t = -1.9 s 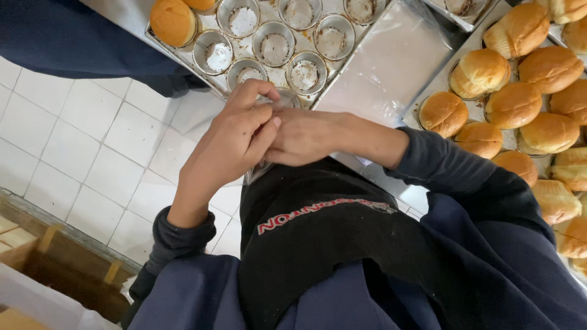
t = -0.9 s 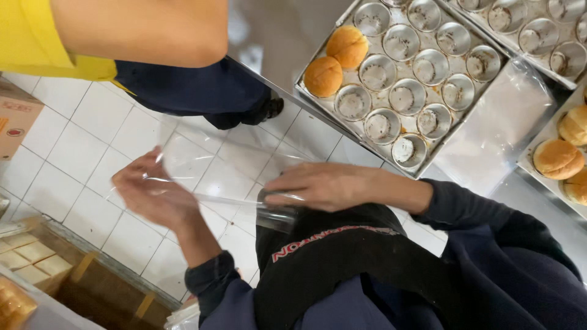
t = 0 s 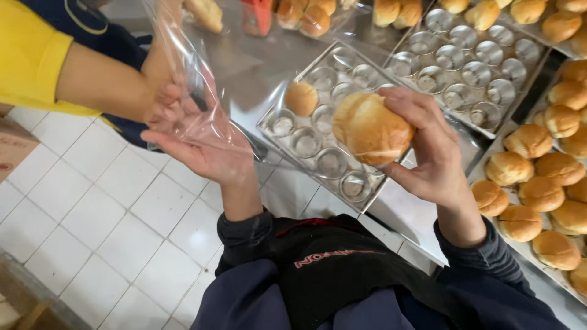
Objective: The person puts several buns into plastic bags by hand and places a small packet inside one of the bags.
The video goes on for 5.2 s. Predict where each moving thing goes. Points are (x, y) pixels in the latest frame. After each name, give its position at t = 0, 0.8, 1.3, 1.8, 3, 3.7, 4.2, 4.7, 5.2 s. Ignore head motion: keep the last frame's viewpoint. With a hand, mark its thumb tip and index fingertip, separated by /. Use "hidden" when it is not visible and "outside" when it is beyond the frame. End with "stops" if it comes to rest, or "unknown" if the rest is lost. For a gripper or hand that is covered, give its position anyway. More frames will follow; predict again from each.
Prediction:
clear plastic bag: (197, 87) (546, 89) (532, 105) (470, 113) (361, 41) (521, 146) (527, 162) (522, 171) (445, 98)
golden bun: (373, 127) (490, 98) (472, 104) (428, 119) (314, 69) (477, 153) (486, 180) (496, 207) (397, 94)
golden bun: (301, 97) (301, 97) (301, 97) (301, 97) (394, 49) (496, 138) (477, 139) (480, 147) (443, 64)
left hand: (148, 147)/(169, 119) (515, 137)/(427, 40) (468, 119)/(464, 43) (443, 143)/(402, 87) (314, 68)/(301, 60) (496, 175)/(498, 105) (489, 162)/(477, 100) (474, 113)/(547, 83) (387, 91)/(390, 78)
right hand: (372, 169)/(384, 108) (469, 138)/(514, 84) (446, 139)/(525, 97) (421, 146)/(452, 113) (375, 87)/(412, 38) (505, 171)/(534, 119) (497, 196)/(495, 180) outside/(540, 117) (447, 121)/(481, 87)

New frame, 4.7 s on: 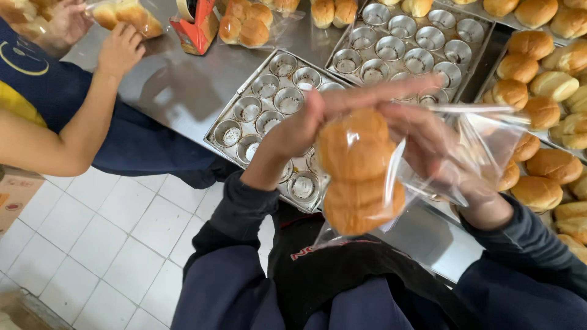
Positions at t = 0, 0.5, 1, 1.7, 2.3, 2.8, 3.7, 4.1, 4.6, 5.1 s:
clear plastic bag: (399, 165) (349, 98) (331, 81) (223, 98) (229, 105) (347, 71) (262, 87) (235, 89) (237, 54) (337, 22)
golden bun: (360, 204) (313, 99) (308, 88) (205, 93) (212, 98) (300, 70) (235, 70) (212, 64) (209, 44) (277, 45)
golden bun: (356, 145) (344, 65) (337, 50) (211, 57) (219, 64) (323, 20) (250, 37) (218, 37) (212, 3) outside
golden bun: (417, 6) (417, 6) (417, 6) (417, 6) (422, 6) (347, 81) (259, 88) (234, 80) (240, 52) (335, 69)
golden bun: outside outside outside outside outside outside outside outside (400, 13) (404, 42)
left hand: (320, 114)/(397, 76) (295, 98)/(311, 83) (299, 94)/(311, 86) (197, 46)/(218, 21) (175, 33)/(179, 48) (289, 78)/(310, 66) (237, 78)/(248, 77) (214, 72)/(222, 69) (218, 48)/(227, 45) (343, 71)/(295, 46)
right hand: (509, 146)/(425, 108) (354, 120)/(362, 85) (323, 115)/(331, 97) (409, 28)/(404, 14) (420, 34)/(426, 8) (346, 109)/(362, 55) (317, 113)/(301, 78) (404, 10)/outside (389, 39)/(400, 8) (381, 65)/(428, 21)

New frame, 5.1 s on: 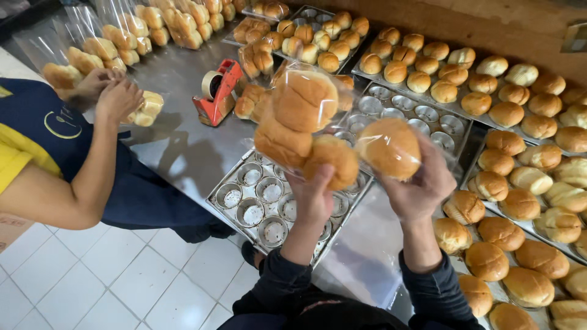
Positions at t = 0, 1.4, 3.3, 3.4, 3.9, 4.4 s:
clear plastic bag: (335, 124) (344, 258) (222, 136) stops
golden bun: (283, 139) (289, 281) hidden hidden hidden hidden
golden bun: (305, 99) (293, 247) hidden hidden hidden hidden
golden bun: (331, 162) (321, 277) hidden hidden hidden hidden
golden bun: (389, 148) (323, 241) hidden hidden hidden hidden
metal tray of slit buns: (316, 39) hidden (341, 44) (346, 74) (310, 194) (287, 193)
golden slit bun: hidden hidden (368, 55) (377, 86) (339, 258) (308, 261)
golden slit bun: hidden hidden (388, 42) (396, 68) (359, 224) (325, 230)
left hand: (338, 166)/(298, 139) (306, 270)/(348, 273) (261, 240)/(259, 233) (260, 254)/(262, 260) (234, 255)/(265, 253) (258, 266)/(269, 263)
right hand: (371, 163)/(408, 136) (384, 318)/(356, 290) (388, 66)/(387, 52) (398, 97)/(398, 81) (359, 260)/(367, 235) (330, 267)/(342, 260)

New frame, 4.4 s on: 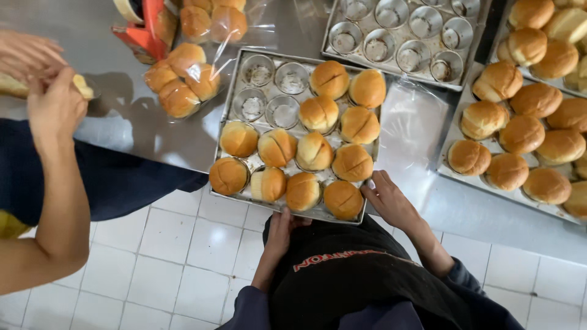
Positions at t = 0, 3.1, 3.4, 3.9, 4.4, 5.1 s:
metal tray of buns: hidden outside (555, 35) (410, 12) stops
left hand: (288, 215)/(294, 205) (432, 211)/(436, 218) (353, 218)/(358, 222) (304, 213)/(312, 214) (341, 185)/(345, 186) outside
right hand: (364, 194)/(371, 183) outside outside (474, 81)/(478, 84) (449, 158)/(442, 141) (394, 176)/(386, 169)

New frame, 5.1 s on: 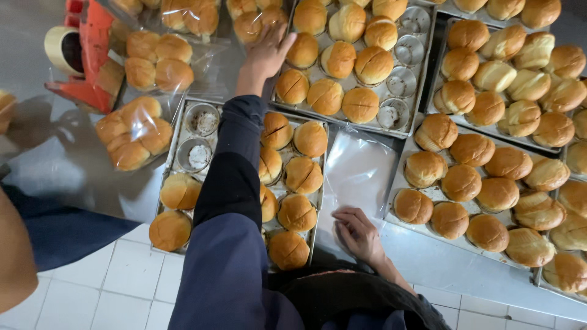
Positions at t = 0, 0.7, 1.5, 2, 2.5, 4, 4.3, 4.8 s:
bag of four buns: (259, 20) (247, 29) stops
clear plastic bag: (358, 183) (359, 184) (467, 218) outside outside outside outside (345, 240)
golden slit bun: (288, 249) (288, 249) (288, 249) (288, 249) (288, 249) (288, 249) (297, 260) (327, 318)
left hand: (298, 39)/(290, 20) (327, 200)/(331, 166) (361, 293)/(361, 279) outside outside outside outside outside/(211, 290)
right hand: (341, 228)/(334, 220) (344, 248)/(347, 235) (484, 230)/(475, 228) outside outside (326, 275)/(292, 266) (317, 272)/(291, 248) (355, 287)/(364, 277)

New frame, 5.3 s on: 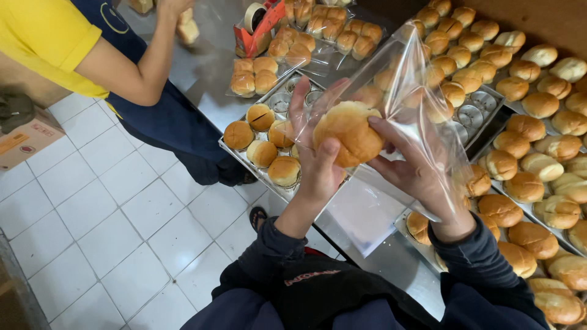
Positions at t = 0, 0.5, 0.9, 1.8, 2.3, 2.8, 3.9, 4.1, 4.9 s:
clear plastic bag: (399, 128) (391, 146) (379, 139) (246, 124) (323, 115) (394, 141) (469, 206) (460, 209) (448, 156)
golden slit bun: (349, 134) (343, 135) (334, 140) (211, 135) (268, 117) (336, 139) hidden hidden (395, 123)
golden slit bun: hidden hidden hidden (344, 146) (377, 143) (395, 128) (414, 181) (397, 178) (448, 106)
left hand: (348, 153)/(305, 86) (304, 125)/(322, 98) (343, 157)/(310, 113) (195, 135)/(199, 123) (258, 120)/(262, 108) (342, 144)/(319, 115) (427, 226)/(442, 157) (408, 200)/(410, 146) (339, 125)/(386, 104)
right hand: (362, 157)/(377, 110) (360, 169)/(397, 127) (345, 169)/(357, 135) (343, 168)/(347, 133) (371, 169)/(390, 131) (389, 178)/(418, 138) (422, 207)/(415, 194) (466, 217)/(423, 202) (432, 167)/(475, 116)

